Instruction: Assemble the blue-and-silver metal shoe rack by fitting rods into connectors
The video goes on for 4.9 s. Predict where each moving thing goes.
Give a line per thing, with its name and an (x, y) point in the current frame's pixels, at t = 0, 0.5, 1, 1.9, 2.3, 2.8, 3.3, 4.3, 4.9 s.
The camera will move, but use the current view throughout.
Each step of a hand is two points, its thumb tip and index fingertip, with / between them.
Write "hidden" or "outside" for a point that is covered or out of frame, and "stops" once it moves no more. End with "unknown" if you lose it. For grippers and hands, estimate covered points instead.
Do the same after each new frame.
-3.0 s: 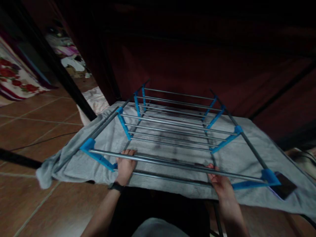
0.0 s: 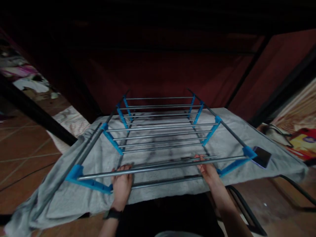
thin silver metal rod: (165, 162) (168, 166) (162, 166) (173, 158) (164, 159) (167, 155) (169, 145) (161, 153) (163, 164)
left hand: (130, 171)/(132, 166) (136, 174)/(140, 171) (137, 172)/(139, 168) (142, 171)/(144, 165) (156, 164)/(160, 160) (159, 160)/(161, 157) (158, 156)/(160, 151) (146, 162)/(145, 159) (127, 164)/(128, 166)
right hand: (200, 158)/(202, 157) (197, 160)/(197, 159) (192, 161)/(193, 160) (195, 155)/(197, 154) (189, 156)/(190, 156) (178, 154)/(177, 150) (177, 140)/(174, 137) (164, 154)/(158, 151) (173, 164)/(166, 161)

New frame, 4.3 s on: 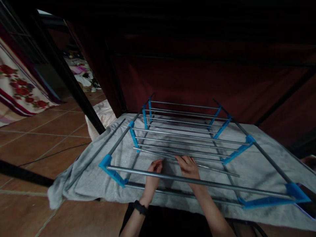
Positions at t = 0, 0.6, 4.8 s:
thin silver metal rod: (178, 160) (178, 172) (178, 170)
left hand: (162, 165)/(162, 162) (145, 163)/(145, 164) (135, 161)/(134, 163)
right hand: (181, 162)/(175, 157) (187, 175)/(181, 170) unknown

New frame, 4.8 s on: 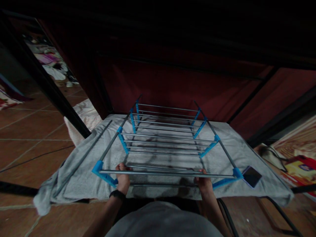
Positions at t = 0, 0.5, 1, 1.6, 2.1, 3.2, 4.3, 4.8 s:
thin silver metal rod: (163, 167) (163, 170) (159, 173) (164, 172) (174, 170) (176, 167) (173, 165) (172, 164)
left hand: (124, 163)/(124, 165) (127, 166)/(126, 169) (142, 169)/(142, 168) (149, 169)/(149, 170) (134, 168)/(134, 167) (140, 165)/(139, 164) unknown

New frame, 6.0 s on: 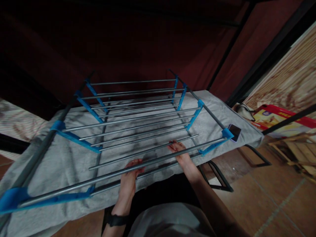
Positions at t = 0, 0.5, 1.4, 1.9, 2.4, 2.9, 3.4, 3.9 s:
thin silver metal rod: (153, 149) (152, 151) (126, 103) (116, 125) (143, 143) (141, 153) (141, 156) (142, 158)
left hand: (139, 161)/(138, 161) (144, 162)/(153, 151) (127, 131)/(126, 129) (130, 130)/(128, 131) (127, 139)/(128, 138) (106, 157)/(110, 156) (102, 163)/(103, 169) (93, 168)/(90, 172)
right hand: (173, 144)/(176, 145) (173, 145)/(174, 145) (168, 147)/(169, 142) (152, 149)/(152, 138) (173, 146)/(168, 144) (171, 153)/(170, 150) (170, 154)/(169, 151) (173, 154)/(169, 153)

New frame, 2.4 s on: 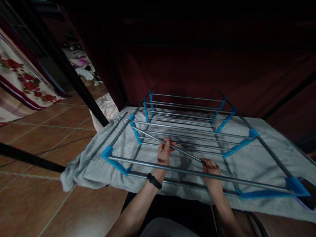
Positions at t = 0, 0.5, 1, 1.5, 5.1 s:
thin silver metal rod: (178, 150) (173, 158) (172, 160) (172, 163) (184, 160)
left hand: (169, 141)/(168, 141) (149, 148)/(150, 149) (144, 152)/(143, 156) (137, 153)/(134, 155) (144, 153)/(141, 155)
right hand: (205, 166)/(200, 161) (201, 172)/(200, 169) (200, 174)/(199, 169) (203, 174)/(199, 171) (202, 165)/(200, 161)

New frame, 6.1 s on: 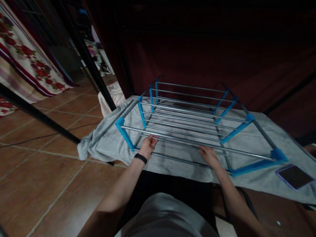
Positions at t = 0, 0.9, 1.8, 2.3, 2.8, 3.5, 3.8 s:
thin silver metal rod: (182, 144) (184, 142) (186, 145) (184, 149) (180, 151) (168, 155) (156, 152)
left hand: (151, 133)/(153, 134) (152, 140)/(152, 137) (145, 137)/(142, 132) (145, 145)/(143, 144) (142, 151)/(142, 150) (160, 154)/(159, 154) (167, 158)/(168, 162)
right hand: (200, 151)/(197, 148) (213, 147)/(215, 147) (223, 150)/(226, 154) (226, 150)/(228, 152) (219, 149)/(221, 149) (203, 155)/(206, 157) (205, 153)/(207, 157)

